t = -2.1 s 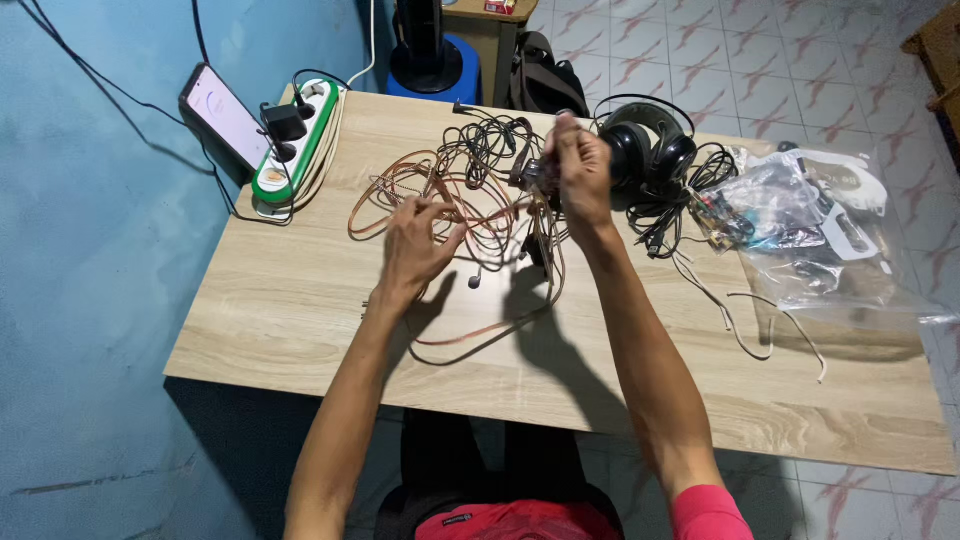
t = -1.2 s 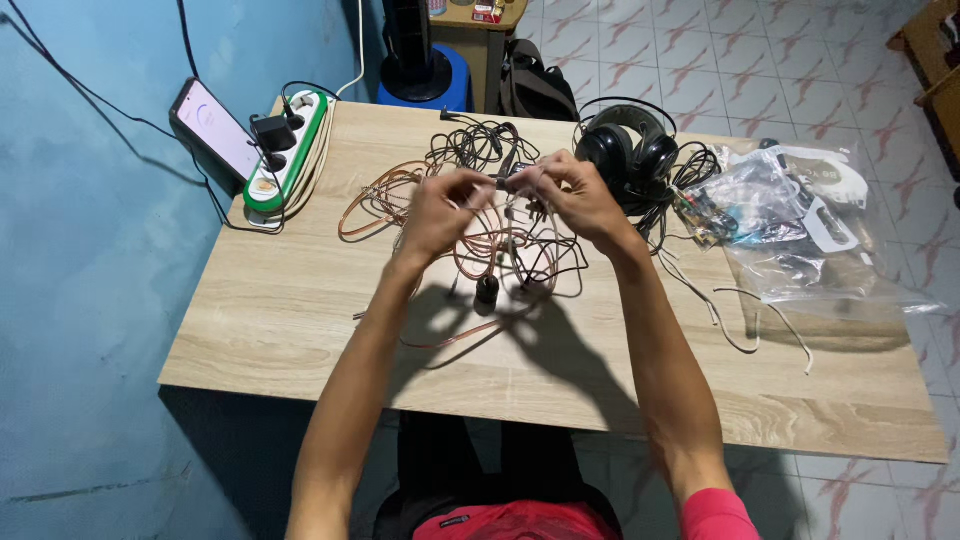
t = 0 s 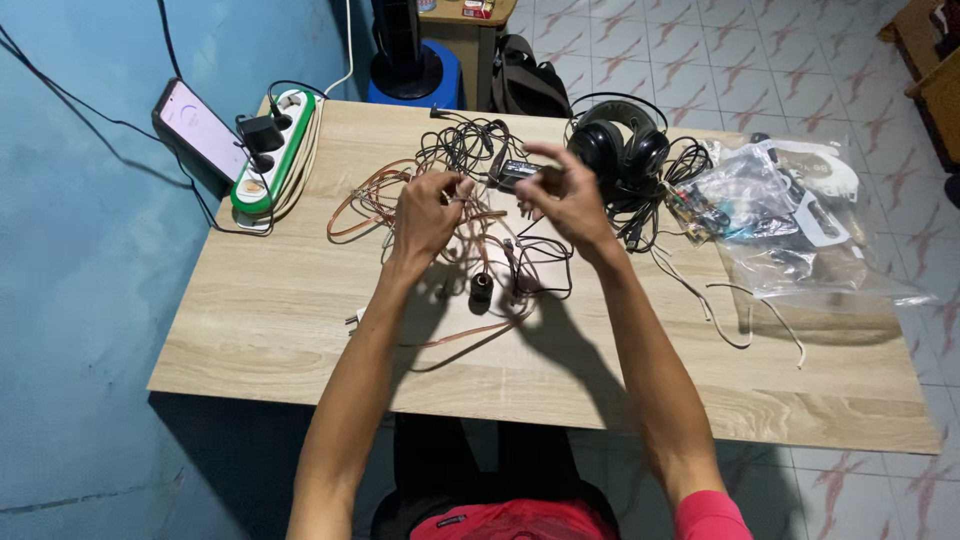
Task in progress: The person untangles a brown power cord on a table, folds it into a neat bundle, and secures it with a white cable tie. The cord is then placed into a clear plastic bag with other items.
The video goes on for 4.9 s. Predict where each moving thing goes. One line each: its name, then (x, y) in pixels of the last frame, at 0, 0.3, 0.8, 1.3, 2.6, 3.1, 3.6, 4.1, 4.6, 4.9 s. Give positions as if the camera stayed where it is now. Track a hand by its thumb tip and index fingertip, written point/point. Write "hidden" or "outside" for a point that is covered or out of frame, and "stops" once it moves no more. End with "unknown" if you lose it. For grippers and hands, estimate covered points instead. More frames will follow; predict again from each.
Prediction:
brown power cord: (444, 240) (448, 243) (450, 245) (456, 257) (466, 257) (471, 258) (468, 265) (478, 265) stops
grey earphones: (480, 210) (478, 218) (490, 219) (553, 174) (563, 199) (561, 207) (559, 208) (563, 220) (540, 258) (532, 246)
left hand: (472, 182)/(465, 183) (494, 196)/(485, 190) (482, 242)/(477, 230) (470, 255)/(459, 246) (488, 226)/(488, 223) (463, 202)/(505, 255) (526, 268)/(517, 263) (499, 206)/(497, 223) (475, 200)/(482, 190) (480, 220)/(491, 203)
right hand: (519, 186)/(521, 153) (482, 215)/(479, 205) (496, 186)/(492, 188) (590, 118)/(584, 114) (613, 132)/(586, 163) (608, 129)/(579, 164) (626, 116)/(594, 150) (595, 144)/(579, 176) (538, 261)/(538, 246) (526, 242)/(524, 236)

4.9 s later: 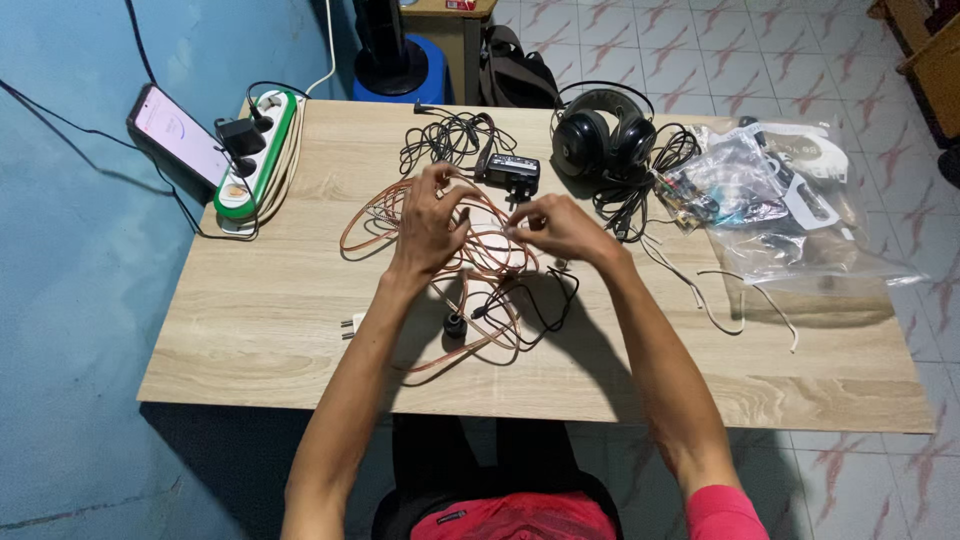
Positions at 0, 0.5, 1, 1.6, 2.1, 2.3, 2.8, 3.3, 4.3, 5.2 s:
brown power cord: (465, 258) (460, 257) (465, 261) (465, 262) (470, 265) (469, 266) (469, 267) (464, 269) (438, 272) (442, 268)
grey earphones: (518, 240) (523, 205) (534, 200) (535, 206) (568, 205) (552, 221) (543, 222) (508, 228) (364, 138) (355, 188)
left hand: (464, 216)/(473, 198) (507, 245)/(496, 235) (498, 242)/(501, 234) (492, 234)/(510, 203) (492, 210)/(490, 206) (498, 231)/(495, 227) (488, 223)/(483, 222) (494, 206)/(493, 204) (380, 178)/(389, 171) (351, 204)/(358, 198)
right hand: (511, 237)/(509, 230) (516, 198)/(509, 196) (536, 179)/(528, 189) (525, 187)/(518, 194) (558, 156)/(562, 156) (538, 189)/(546, 181) (530, 199)/(536, 194) (504, 227)/(503, 200) (371, 114)/(364, 121) (415, 191)/(412, 186)

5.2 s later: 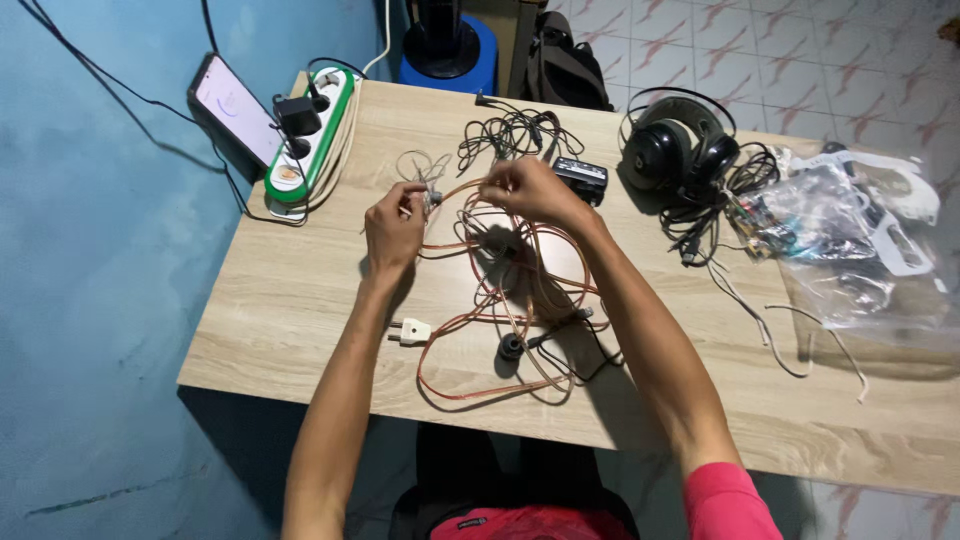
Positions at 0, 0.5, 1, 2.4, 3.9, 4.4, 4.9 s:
brown power cord: (502, 278) (501, 277) (516, 281) (509, 293) (526, 290) (516, 284) (511, 291)
grey earphones: (420, 183) (419, 195) (412, 207) stops
short black cable: (578, 345) (578, 345) (578, 345) (578, 345) (622, 130) (516, 127) (485, 149)
thin grey wire: hidden (484, 240) (625, 102) (605, 150) stops
left hand: (415, 201)/(422, 194) (380, 211)/(400, 204) (493, 258)/(492, 240) (495, 317)/(495, 294) (558, 243)/(551, 216) (453, 147)/(453, 131) (431, 244)/(422, 227)
right hand: (486, 195)/(482, 189) (492, 219)/(493, 218) (614, 100)/(603, 109) (546, 334)/(550, 287) (693, 88)/(677, 88) (580, 120)/(573, 117) (495, 264)/(500, 250)

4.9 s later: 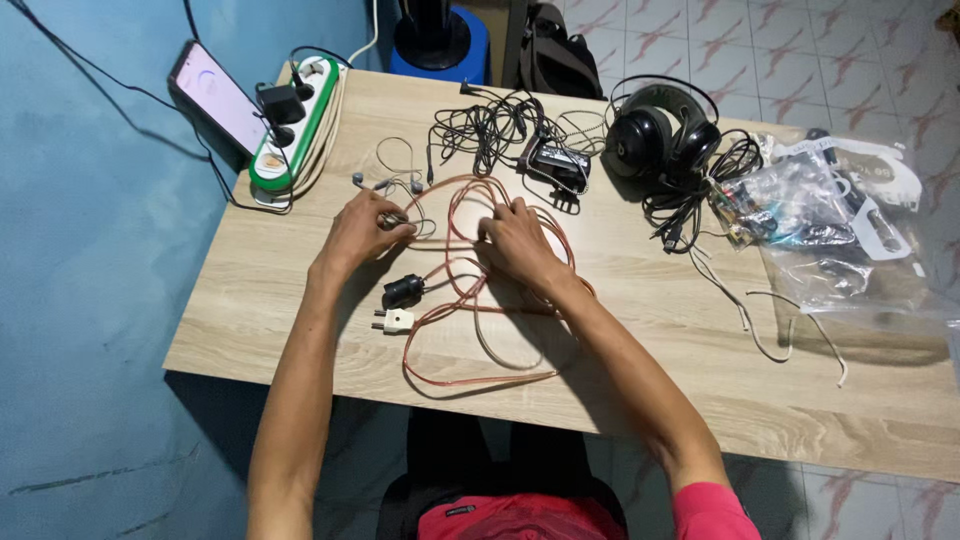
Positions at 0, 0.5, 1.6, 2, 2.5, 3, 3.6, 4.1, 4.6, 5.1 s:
brown power cord: (492, 278) (520, 292) (521, 308) (510, 295) (538, 291) (529, 291) (545, 307) (542, 305) (554, 280) (580, 313)
left hand: (411, 231)/(402, 215) (376, 229)/(371, 176) (419, 285)/(412, 253) (363, 299)/(355, 277) (486, 322)/(487, 286) (388, 270)/(386, 291) (517, 306)/(523, 274) (409, 275)/(428, 283) (309, 257)/(309, 252) (548, 357)/(545, 336)
right hand: (476, 250)/(481, 237) (554, 226)/(557, 224) (520, 312)/(508, 320) (539, 308)/(536, 301) (486, 305)/(480, 299) (559, 309)/(554, 306) (555, 320)/(550, 313) (572, 315)/(567, 310) (657, 312)/(644, 314) (580, 361)/(572, 357)

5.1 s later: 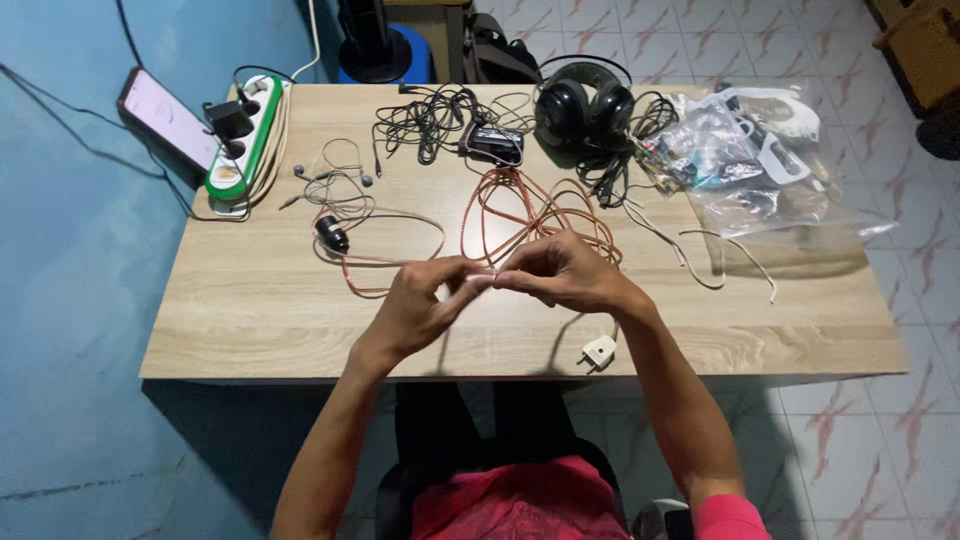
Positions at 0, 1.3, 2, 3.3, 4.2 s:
brown power cord: (502, 247) (505, 270) (507, 260) (511, 237) (508, 252)
left hand: (480, 289)/(478, 274) (480, 251)/(481, 264) (433, 223)/(428, 205) (572, 261)/(574, 251) (458, 208)/(451, 182)
right hand: (505, 284)/(501, 287) (549, 268)/(547, 270) (580, 263)/(577, 268) (585, 254)/(575, 264) (619, 287)/(610, 294)

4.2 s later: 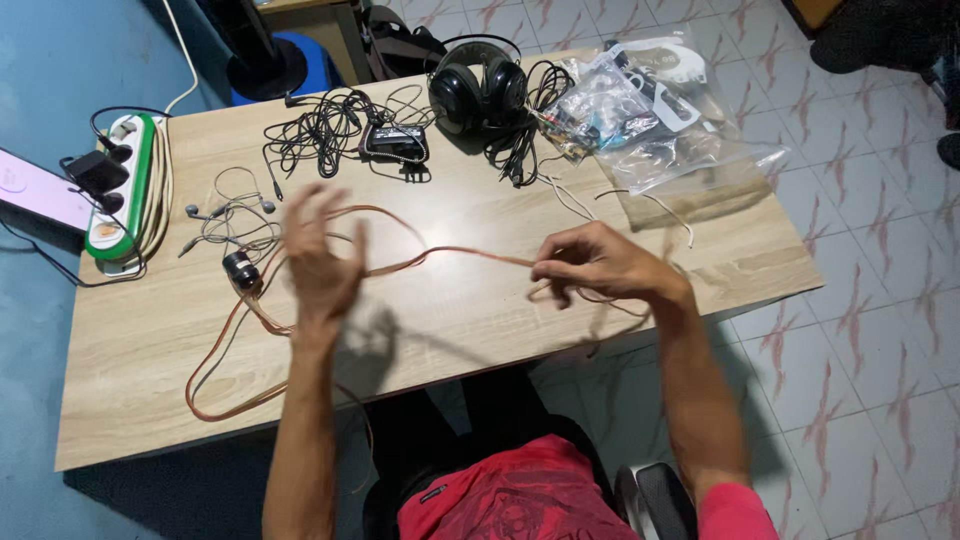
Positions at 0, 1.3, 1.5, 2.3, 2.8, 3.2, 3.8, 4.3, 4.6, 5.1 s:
brown power cord: (420, 258) (397, 274) (396, 267) (425, 244) (444, 240) (466, 248) (473, 261) (463, 266) (455, 263) (493, 267)
left hand: (362, 220)/(347, 194) (530, 263)/(532, 258) (519, 252)/(517, 261) (623, 233)/(610, 244) (649, 217)/(637, 198) (743, 328)/(727, 344) (721, 256)/(716, 277) (707, 312)/(693, 333) (709, 267)/(703, 288) (713, 281)/(705, 295)
right hand: (539, 272)/(533, 280) (576, 269)/(570, 265) (621, 285)/(619, 291) (738, 249)/(740, 242) (804, 261)/(786, 280) (864, 227)/(829, 242) (798, 238)/(755, 224) (932, 208)/(917, 186) (831, 219)/(813, 211) (798, 226)/(817, 209)

